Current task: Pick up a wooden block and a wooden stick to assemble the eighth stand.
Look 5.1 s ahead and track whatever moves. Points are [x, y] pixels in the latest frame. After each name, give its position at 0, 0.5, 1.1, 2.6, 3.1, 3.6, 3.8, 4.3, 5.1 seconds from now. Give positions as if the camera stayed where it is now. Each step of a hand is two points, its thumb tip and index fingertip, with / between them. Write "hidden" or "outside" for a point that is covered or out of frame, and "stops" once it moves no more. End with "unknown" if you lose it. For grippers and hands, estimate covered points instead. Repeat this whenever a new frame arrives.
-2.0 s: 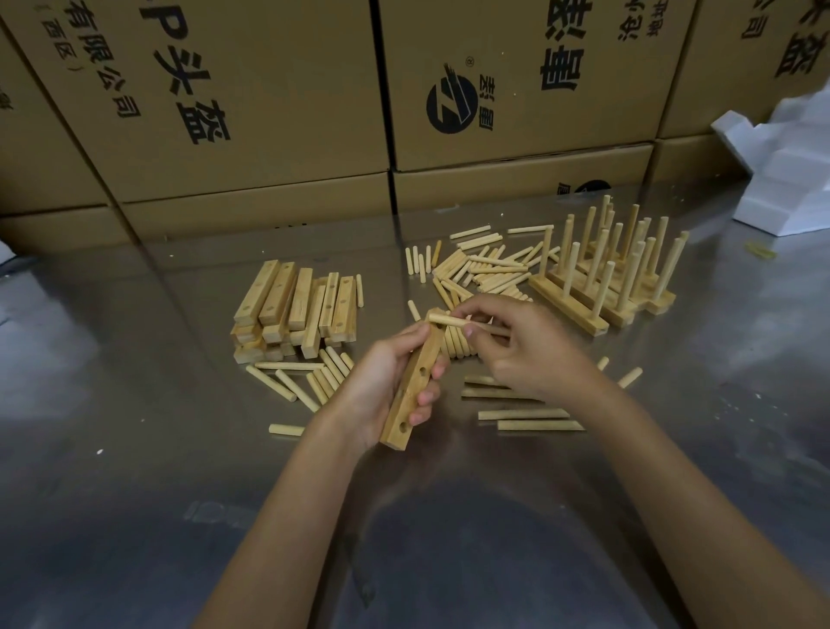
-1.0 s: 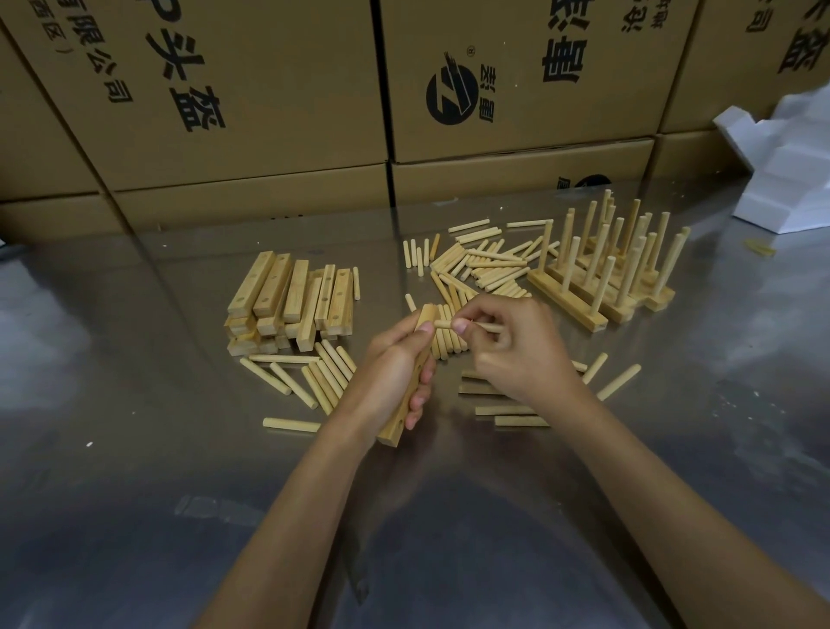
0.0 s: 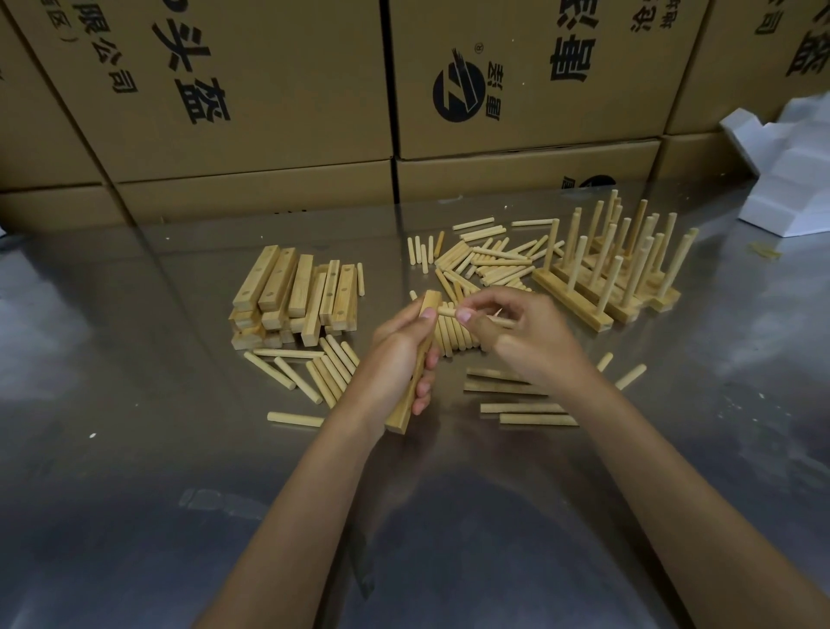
wooden block with holes: [414, 362] [371, 349] [393, 361] [362, 351] [362, 345] [360, 342] [363, 343] [347, 340] [350, 339]
round wooden stick: [477, 318] [414, 293] [445, 304] [395, 285] [402, 288] [399, 281] [405, 282] [375, 270] [386, 274]
round wooden stick: [494, 375] [494, 369] [433, 351] [403, 319] [407, 323] [406, 320] [411, 324] [385, 301] [394, 310]
round wooden stick: hidden hidden [558, 357] [437, 366] [413, 368] [415, 373] [419, 376] [429, 327] [398, 362]
left hand: [432, 312]/[441, 297] [366, 300]/[380, 302] [392, 304]/[416, 329] [348, 294]/[377, 311] [352, 290]/[384, 304] [347, 287]/[379, 305] [353, 286]/[381, 306] [333, 290]/[363, 300] [339, 287]/[372, 299]
right hand: [454, 311]/[452, 304] [496, 366]/[489, 368] [434, 352]/[413, 357] [438, 371]/[433, 368] [400, 373]/[387, 368] [394, 380]/[388, 375] [397, 378]/[391, 379] [423, 311]/[421, 321] [404, 365]/[388, 362]

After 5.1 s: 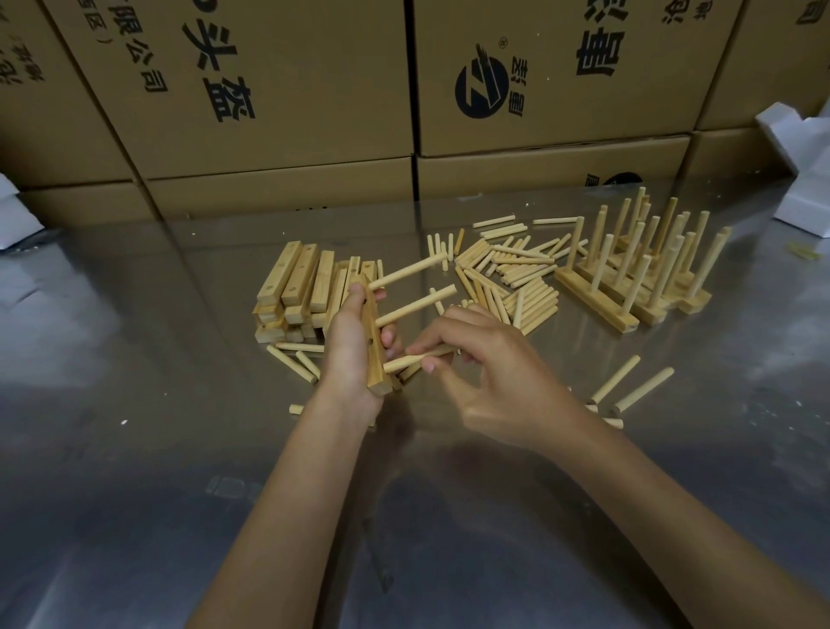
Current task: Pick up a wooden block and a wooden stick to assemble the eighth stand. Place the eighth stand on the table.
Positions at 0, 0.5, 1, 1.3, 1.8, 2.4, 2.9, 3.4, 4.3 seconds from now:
wooden block with holes: [371, 335] [376, 337] [365, 331] [362, 317] [548, 279] [595, 302] stops
wooden block with holes: [279, 272] [279, 272] [279, 272] [279, 272] [279, 272] [279, 272] [279, 272] [280, 268] [452, 340]
round wooden stick: [407, 271] [413, 274] [388, 263] [364, 250] [544, 220] [578, 245] stops
round wooden stick: [416, 306] [422, 313] [403, 299] [396, 281] [578, 244] [604, 264] stops
round wooden stick: [421, 358] [429, 365] [427, 341] [440, 309] [617, 270] [636, 285] stops
left hand: [361, 283]/[393, 295] [364, 281]/[395, 295] [338, 281]/[369, 286] [329, 277]/[346, 275] [437, 286]/[418, 274] [420, 311]/[427, 296] [350, 306]/[355, 285] [276, 296]/[265, 279] [460, 318]/[473, 304]
right hand: [425, 361]/[410, 358] [435, 364]/[418, 367] [422, 338]/[425, 309] [428, 327]/[437, 358] [583, 303]/[586, 315] [614, 315]/[657, 321] [515, 331]/[531, 360] [503, 332]/[518, 361] [471, 311]/[462, 315]

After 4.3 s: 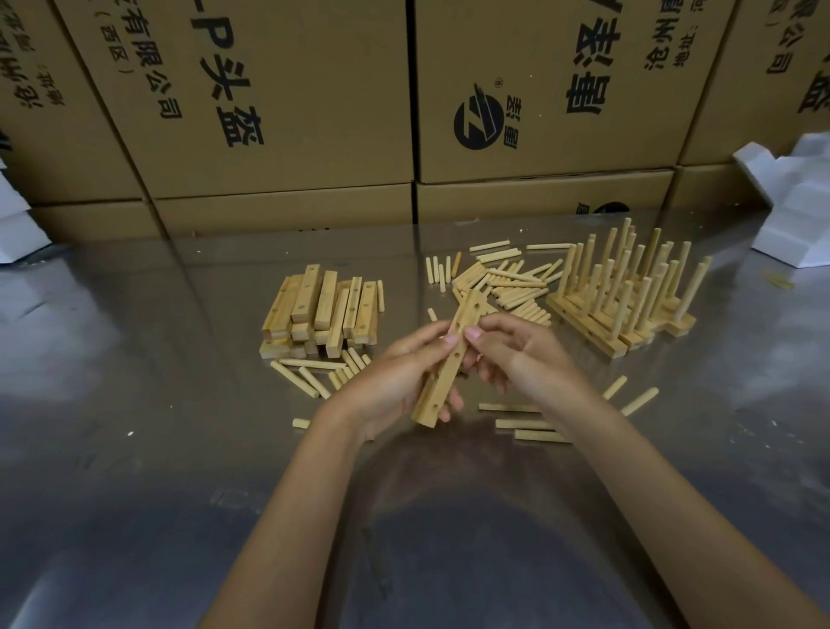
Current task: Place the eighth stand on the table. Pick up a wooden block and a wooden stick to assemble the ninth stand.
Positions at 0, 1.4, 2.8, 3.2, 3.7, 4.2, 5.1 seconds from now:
wooden block with holes: [450, 358] [394, 370] [359, 350] [370, 351] [397, 357] [402, 359] [381, 337]
round wooden stick: hidden [465, 326] [396, 288] [409, 289] [445, 296] [456, 301] [425, 278]
round wooden stick: hidden hidden hidden [457, 296] [459, 341] [458, 337] [431, 321]
left hand: [458, 338]/[470, 324] [413, 320]/[433, 295] [356, 311]/[369, 310] [376, 319]/[389, 322] [407, 320]/[422, 325] [409, 322]/[428, 314] [376, 299]/[378, 278]
right hand: [468, 331]/[459, 335] [473, 333]/[460, 322] [452, 349]/[463, 358] [468, 318]/[466, 329] [423, 358]/[425, 355] [427, 344]/[427, 346] [413, 343]/[415, 337]

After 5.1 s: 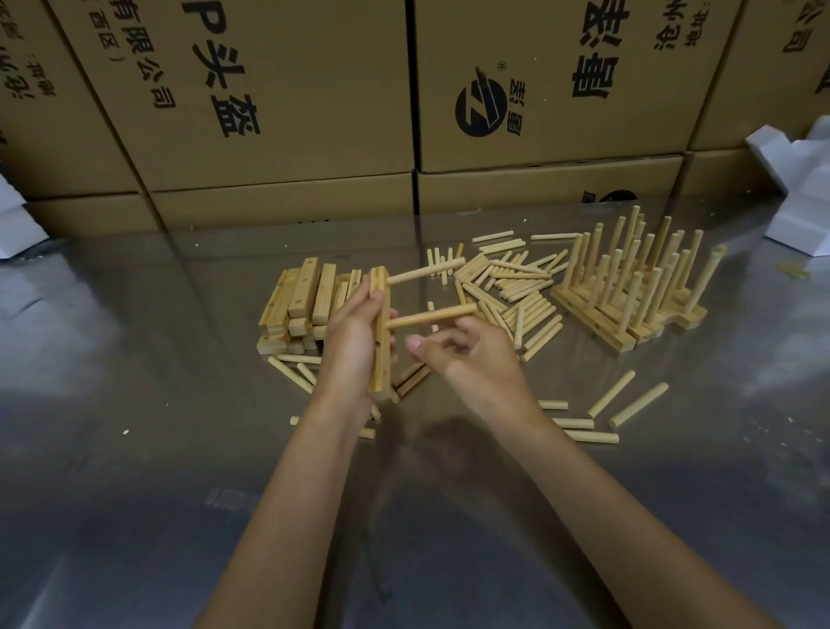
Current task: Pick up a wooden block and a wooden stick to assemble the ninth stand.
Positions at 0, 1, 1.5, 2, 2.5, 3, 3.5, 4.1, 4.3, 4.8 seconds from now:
wooden block with holes: [380, 332] [362, 339] [369, 336] [356, 341] [366, 342] [361, 340] [360, 312] [227, 287] [217, 332] [233, 341]
round wooden stick: [425, 271] [400, 281] [411, 288] [381, 274] [393, 274] [383, 273] [365, 236] [191, 268] [202, 305] [204, 334]
round wooden stick: [432, 315] [409, 317] [416, 328] [392, 305] [402, 304] [399, 309] [397, 273] [214, 237] [212, 288] [216, 308]
round wooden stick: hidden [397, 371] [406, 377] [425, 351] [408, 338] [414, 350] [432, 311] [236, 213] [226, 278] [231, 287]
left hand: [375, 293]/[376, 271] [359, 305]/[365, 289] [364, 303]/[361, 280] [346, 308]/[360, 299] [361, 308]/[381, 302] [344, 307]/[351, 295] [348, 283]/[329, 263] [239, 297]/[198, 311] [232, 329]/[202, 341] [232, 355]/[197, 378]
right hand: [413, 339]/[415, 333] [387, 376]/[375, 361] [403, 371]/[385, 373] [414, 335]/[419, 339] [411, 328]/[413, 329] [416, 340]/[418, 343] [379, 351]/[388, 359] [472, 319]/[465, 312] [462, 333]/[457, 324] [456, 345]/[448, 336]

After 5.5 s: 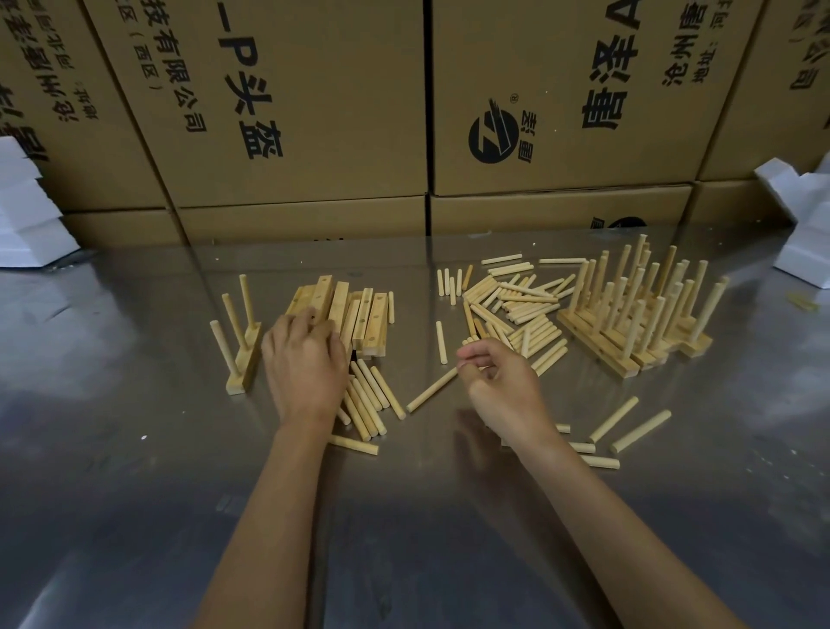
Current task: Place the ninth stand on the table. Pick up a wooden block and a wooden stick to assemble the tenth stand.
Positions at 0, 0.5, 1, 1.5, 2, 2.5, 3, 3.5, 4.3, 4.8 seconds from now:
wooden block with holes: [319, 298] [341, 306] [499, 337] [377, 319] [338, 339] [376, 355] [386, 359] [393, 368] [385, 354] [339, 349]
round wooden stick: [433, 389] [433, 389] [433, 389] [433, 389] [435, 356] [436, 323] [450, 320] [457, 332] [442, 346] [391, 299]
left hand: [332, 334]/[326, 326] [317, 325]/[325, 307] [480, 361]/[469, 318] [383, 316]/[386, 295] [327, 299]/[363, 313] [382, 310]/[403, 318] [400, 320]/[409, 301] [409, 331]/[416, 308] [404, 330]/[415, 304] [344, 310]/[346, 291]
right hand: [460, 361]/[453, 354] [460, 360]/[453, 354] [516, 322]/[496, 333] [437, 395]/[414, 372] [386, 408]/[402, 395] [463, 338]/[466, 337] [476, 328]/[466, 320] [480, 337]/[469, 339] [458, 351]/[457, 376] [389, 413]/[376, 400]

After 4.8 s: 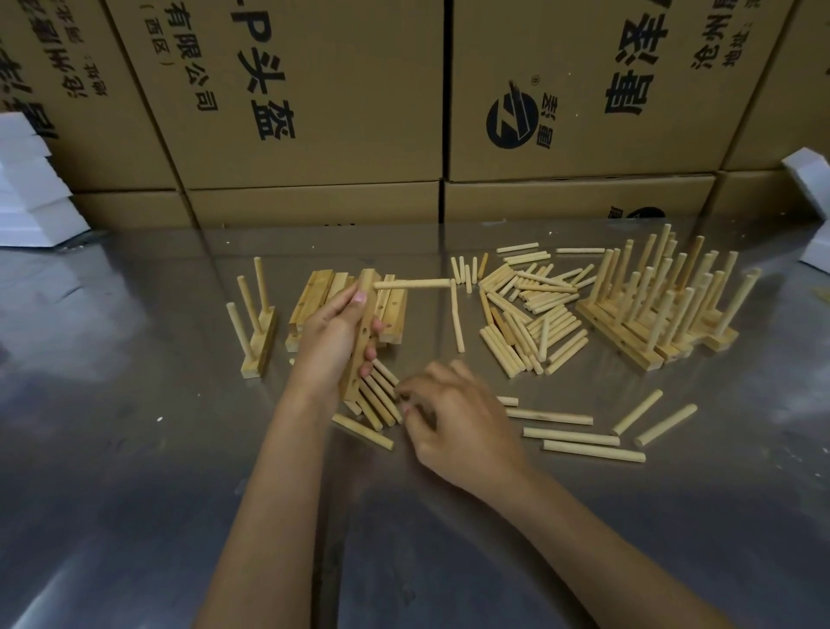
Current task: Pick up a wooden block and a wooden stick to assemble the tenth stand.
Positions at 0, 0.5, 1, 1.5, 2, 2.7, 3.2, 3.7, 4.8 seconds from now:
wooden block with holes: [358, 335] [366, 337] [366, 335] [415, 347] [426, 350] [432, 354] [350, 329] [349, 331] [391, 335]
round wooden stick: [414, 284] [413, 283] [410, 276] [475, 292] [482, 291] [490, 305] [389, 270] [386, 271] [439, 278]
round wooden stick: hidden hidden [486, 285] [469, 340] [481, 343] [486, 351] [394, 306] [392, 306] [441, 321]
round wooden stick: hidden hidden hidden hidden hidden hidden hidden [402, 401] [427, 382]
left hand: [363, 294]/[365, 275] [364, 298]/[367, 279] [367, 294]/[384, 303] [421, 301]/[434, 300] [430, 304]/[445, 305] [437, 303]/[447, 304] [344, 289]/[354, 289] [341, 291]/[353, 295] [383, 292]/[394, 287]
right hand: [408, 401]/[395, 387] [451, 286]/[464, 284] [468, 293]/[465, 295] [444, 344]/[442, 338] [458, 342]/[453, 339] [460, 346]/[456, 346] [419, 389]/[415, 384] [407, 408]/[416, 403] [419, 381]/[401, 366]

